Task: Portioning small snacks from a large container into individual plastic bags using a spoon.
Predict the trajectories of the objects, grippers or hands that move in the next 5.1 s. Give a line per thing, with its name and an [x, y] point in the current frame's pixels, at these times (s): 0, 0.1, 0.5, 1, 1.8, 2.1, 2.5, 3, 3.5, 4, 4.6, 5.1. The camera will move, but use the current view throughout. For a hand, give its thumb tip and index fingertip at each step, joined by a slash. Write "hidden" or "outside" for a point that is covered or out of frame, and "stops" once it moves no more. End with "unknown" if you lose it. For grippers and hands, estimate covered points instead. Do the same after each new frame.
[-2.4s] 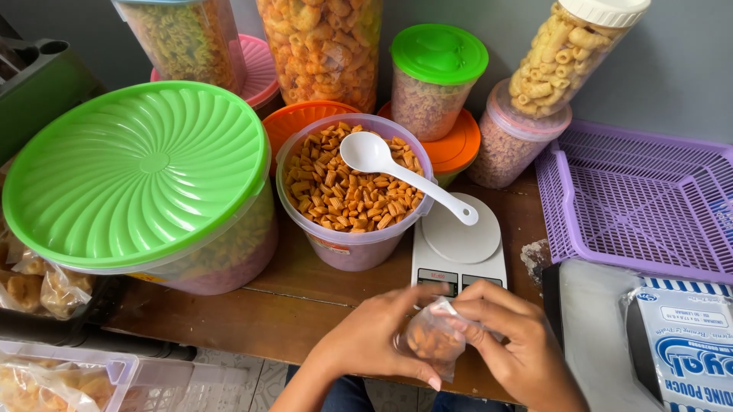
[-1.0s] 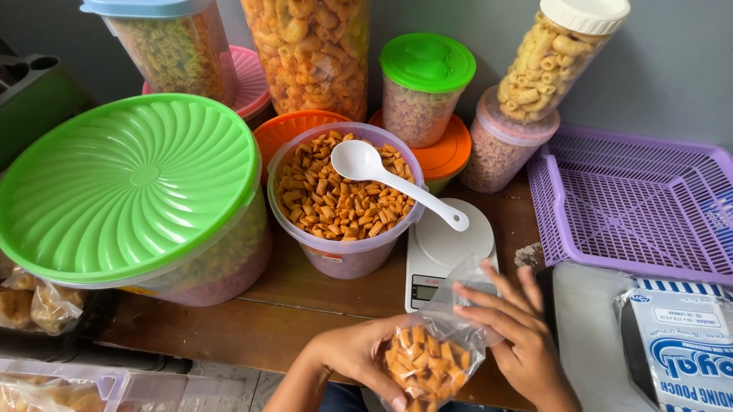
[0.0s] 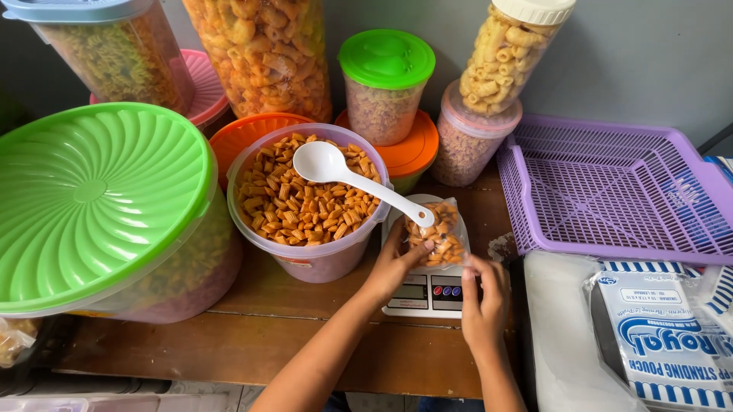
small clear bag filled with orange snacks: [436, 235] [433, 233] [426, 227] [425, 227] [435, 225] [434, 224] [431, 228] [429, 231] [429, 231] [429, 231] [429, 231] [461, 270]
left hand: [432, 243]/[420, 213] [428, 241]/[410, 211] [422, 238]/[398, 207] [417, 236]/[400, 209] [426, 239]/[403, 206] [425, 237]/[404, 209] [429, 238]/[412, 214] [391, 264]/[400, 258] [389, 273]/[400, 269] [405, 258]/[407, 246] [433, 247]/[417, 222] [461, 280]/[441, 239]
right hand: [469, 273]/[465, 257] [469, 289]/[454, 280] [459, 306]/[438, 292] [465, 287]/[453, 271] [432, 253]/[456, 211] [432, 253]/[457, 216] [432, 253]/[448, 225] [479, 274]/[478, 259] [471, 282]/[466, 271] [474, 265]/[473, 250] [436, 223]/[447, 224] [482, 282]/[484, 266]

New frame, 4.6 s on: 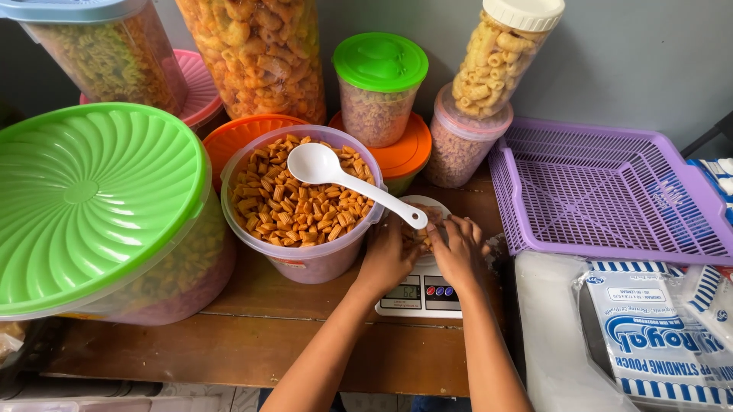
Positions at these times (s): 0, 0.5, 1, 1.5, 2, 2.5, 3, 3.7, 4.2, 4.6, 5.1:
small clear bag filled with orange snacks: [421, 232] [453, 270] [579, 201] [569, 205] [537, 230] [559, 228] stops
narrow clear plastic bag: hidden hidden hidden hidden hidden hidden hidden [542, 307] [573, 311] [503, 304] [432, 315]
left hand: [426, 248]/[410, 223] [453, 281]/[434, 240] [569, 220]/[571, 199] [555, 226]/[560, 201] [517, 231]/[511, 218] [577, 195]/[584, 191] [533, 302]/[540, 288] [525, 290]/[524, 264] [562, 281]/[553, 276] [448, 263]/[441, 267] [383, 326]/[356, 311]
right hand: [429, 225]/[440, 225] [474, 283]/[476, 266] [594, 211]/[607, 208] [583, 214]/[584, 208] [571, 237]/[555, 231] [596, 201]/[592, 195] [559, 308]/[553, 296] [545, 325]/[540, 323] [575, 317]/[606, 296] [543, 333]/[544, 324] [505, 322]/[512, 293]

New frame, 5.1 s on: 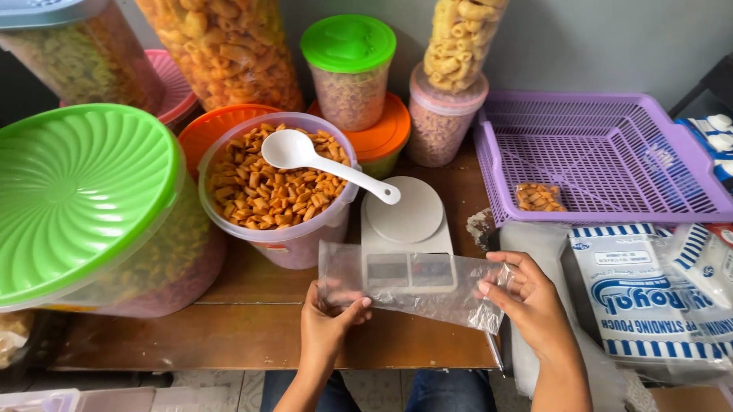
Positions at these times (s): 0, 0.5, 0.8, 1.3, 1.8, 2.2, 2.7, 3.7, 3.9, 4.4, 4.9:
narrow clear plastic bag: [412, 286] [408, 334] [407, 317] [397, 332] [384, 351] [378, 342] [377, 342] [383, 333] [376, 325] [370, 309] [354, 279]
left hand: [366, 299]/[340, 288] [418, 333]/[391, 264] [401, 305]/[397, 295] [388, 321]/[380, 316] [379, 326]/[372, 328] [382, 350]/[385, 346] [358, 326]/[355, 337] [361, 341]/[366, 359] [354, 322]/[362, 344] [349, 299]/[360, 307] [349, 292]/[359, 296]
right hand: [482, 287]/[488, 259] [431, 298]/[431, 276] [460, 288]/[445, 285] [430, 303]/[411, 300] [400, 328]/[385, 334] [402, 327]/[398, 327] [403, 341]/[398, 349] [407, 326]/[399, 330] [387, 369]/[384, 343] [393, 313]/[382, 306] [391, 291]/[406, 261]

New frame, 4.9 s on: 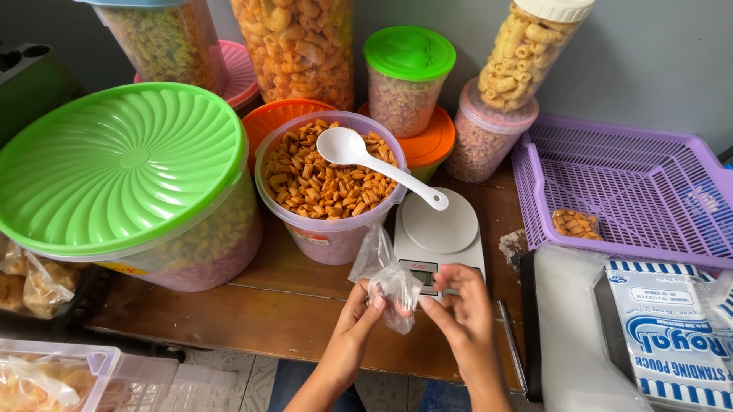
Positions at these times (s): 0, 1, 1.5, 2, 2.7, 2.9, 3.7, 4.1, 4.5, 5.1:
narrow clear plastic bag: [388, 284] [410, 295] [398, 298] [388, 292] [353, 282] [342, 283] [340, 278] [329, 273] stops
white plastic spoon: [370, 161] [370, 161] [370, 161] [370, 161] [370, 162] [374, 169] [329, 153] [357, 161] [348, 174] [380, 159]
left hand: [383, 296]/[391, 301] [398, 308]/[410, 256] [414, 330]/[399, 251] [402, 309]/[386, 246] [380, 304]/[345, 254] [369, 303]/[336, 253] [368, 302]/[333, 249] [358, 294]/[322, 242] stops
right hand: [423, 301]/[440, 273] [417, 314]/[410, 311] [413, 313]/[400, 309] [402, 304]/[401, 305] [389, 189]/[403, 163] [393, 190]/[397, 176] [369, 162]/[339, 153] [409, 166]/[372, 165] [402, 169]/[364, 173] [432, 168]/[399, 160]

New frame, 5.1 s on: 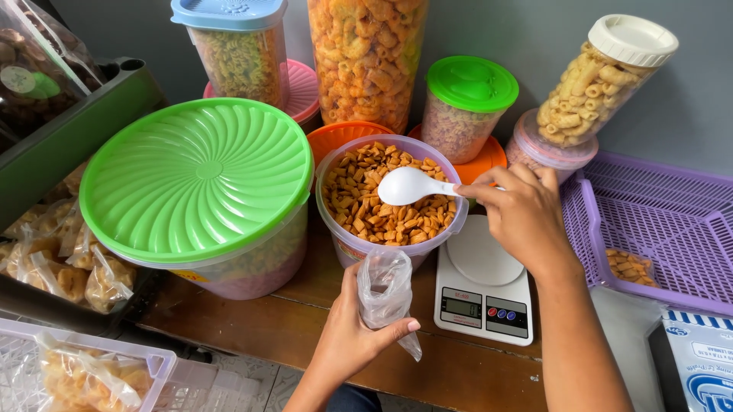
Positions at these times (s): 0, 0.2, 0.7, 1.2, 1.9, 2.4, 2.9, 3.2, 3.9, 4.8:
white plastic spoon: [436, 187] [448, 166] [442, 191] [435, 201] [431, 193] [439, 226] [436, 269] [433, 273] [412, 165] [428, 179]
left hand: [417, 323]/[378, 265] [413, 324]/[377, 265] [403, 319]/[370, 263] [400, 313]/[362, 260] [407, 321]/[370, 261] [413, 305]/[364, 265] [423, 300]/[375, 260] [419, 299]/[371, 265] [422, 329]/[374, 274] [405, 322]/[385, 289]
right hand: [490, 200]/[457, 189] [500, 196]/[474, 175] [482, 211]/[460, 192] [469, 219]/[452, 200] [464, 211]/[451, 196] [479, 247]/[465, 223] [486, 299]/[468, 273] [485, 294]/[478, 287] [458, 194]/[438, 177] [480, 212]/[452, 192]

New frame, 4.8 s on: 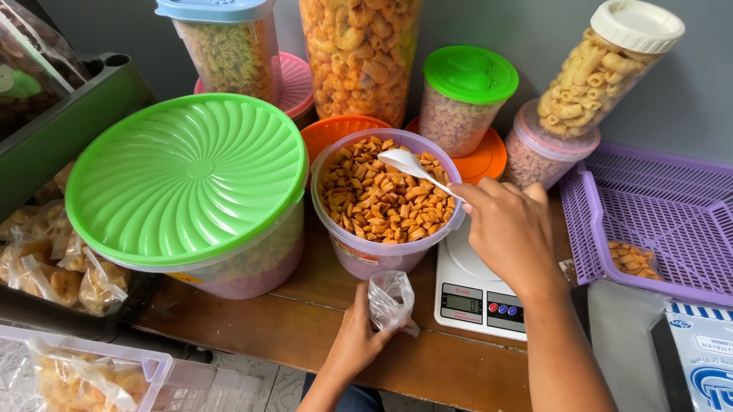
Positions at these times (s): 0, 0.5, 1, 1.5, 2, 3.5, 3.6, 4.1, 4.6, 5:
narrow clear plastic bag: [391, 302] [388, 300] [389, 298] [381, 287] [382, 282] [393, 291] [393, 293] [391, 289] [386, 292] [391, 296]
white plastic spoon: [426, 175] [433, 189] [430, 193] [437, 185] [439, 248] [400, 214] [402, 213] [402, 182] [436, 165] [431, 188]
left hand: [405, 320]/[384, 287] [402, 316]/[376, 270] [419, 324]/[380, 264] [424, 319]/[368, 254] [416, 292]/[359, 249] [421, 323]/[384, 251] [419, 325]/[405, 274] [413, 321]/[404, 281] [403, 323]/[397, 274] [405, 327]/[399, 270]
right hand: [480, 208]/[451, 187] [480, 212]/[455, 192] [469, 207]/[453, 199] [479, 210]/[461, 191] [494, 274]/[474, 251] [414, 255]/[424, 263] [413, 254]/[420, 261] [457, 199]/[431, 189] [499, 193]/[475, 175] [487, 206]/[453, 186]

